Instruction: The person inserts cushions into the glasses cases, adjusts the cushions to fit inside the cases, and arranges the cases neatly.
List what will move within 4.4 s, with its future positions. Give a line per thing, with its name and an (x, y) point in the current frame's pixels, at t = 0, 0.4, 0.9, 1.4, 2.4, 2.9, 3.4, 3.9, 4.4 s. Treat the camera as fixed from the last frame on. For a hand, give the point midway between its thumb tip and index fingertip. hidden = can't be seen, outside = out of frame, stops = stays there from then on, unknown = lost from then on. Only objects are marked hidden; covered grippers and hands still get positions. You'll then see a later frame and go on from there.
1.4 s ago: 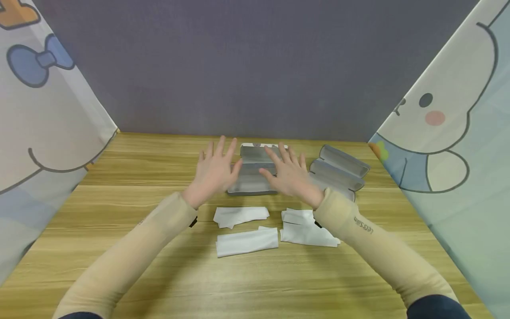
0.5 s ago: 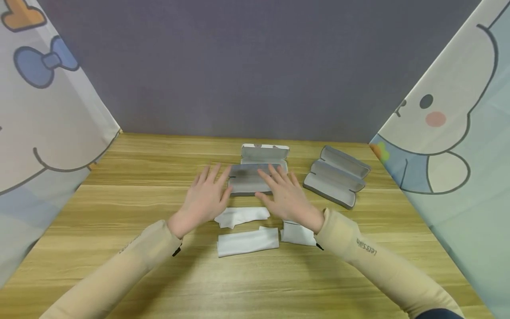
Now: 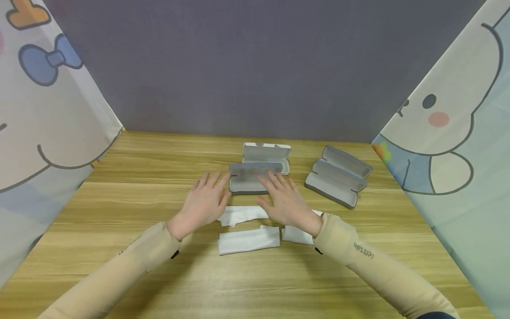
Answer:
left hand: (228, 184) (229, 191) (227, 197) (225, 200) (219, 212) (217, 218) (220, 217) (221, 217) (221, 209)
right hand: (257, 190) (257, 192) (258, 200) (259, 207) (260, 214) (261, 216) (262, 217) (262, 215) (264, 210)

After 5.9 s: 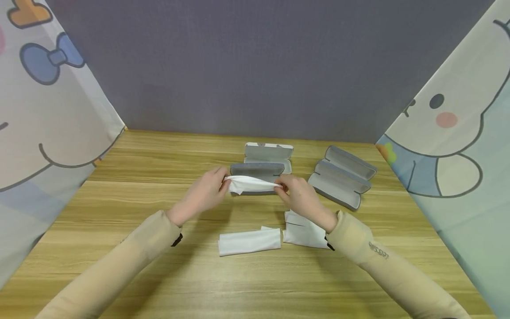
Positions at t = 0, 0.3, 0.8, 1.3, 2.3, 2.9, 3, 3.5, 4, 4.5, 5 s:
left hand: (226, 183) (229, 177) (232, 174) (232, 174) (232, 180) (233, 185) (234, 185) stops
right hand: (274, 191) (276, 184) (278, 177) (276, 176) (275, 178) (275, 183) stops

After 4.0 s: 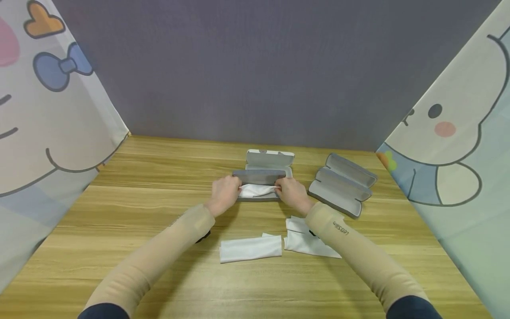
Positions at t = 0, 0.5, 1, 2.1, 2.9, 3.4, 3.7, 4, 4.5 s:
left hand: (237, 194) (237, 194) (235, 194) (231, 192) (231, 178) stops
right hand: (274, 191) (274, 193) (275, 192) (279, 192) (278, 185) (280, 185) (280, 177) stops

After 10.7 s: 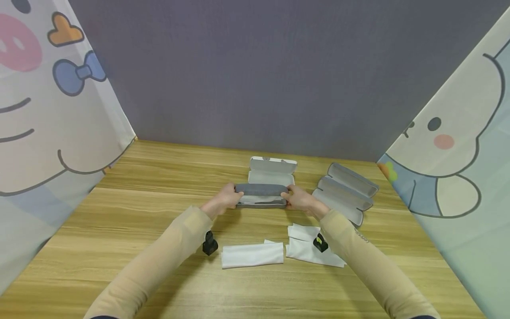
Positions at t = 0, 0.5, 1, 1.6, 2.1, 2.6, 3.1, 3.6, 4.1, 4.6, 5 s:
gray glasses case: (261, 195) (261, 195) (260, 196) (260, 196) (260, 196) (250, 197) (240, 198) (226, 199) stops
left hand: (237, 191) (238, 193) (238, 195) (236, 197) (235, 197) (225, 198) (214, 200) (199, 203) (195, 203) (194, 192) (204, 187)
right hand: (285, 192) (284, 193) (284, 195) (283, 197) (282, 197) (271, 196) (260, 196) (246, 197) (242, 199) (248, 196) (261, 190)

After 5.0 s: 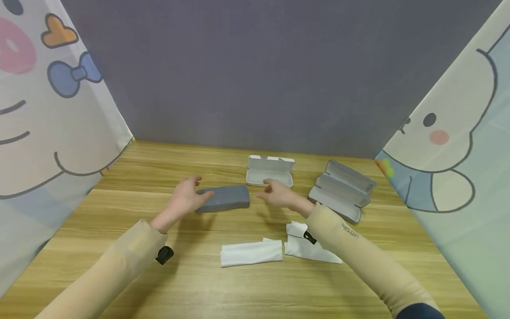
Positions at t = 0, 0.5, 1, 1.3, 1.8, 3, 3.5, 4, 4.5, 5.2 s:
folded white cloth: (252, 253) (252, 253) (252, 253) (252, 253) (252, 253) (252, 252) (253, 252) (254, 250) (257, 236) (265, 203)
left hand: (202, 186) (218, 192) (229, 209) (232, 224) (230, 250) (226, 261) (225, 262) (225, 258) (229, 242) (238, 206)
right hand: (259, 188) (273, 191) (282, 205) (284, 216) (280, 236) (276, 254) (276, 257) (277, 253) (281, 240) (289, 208)

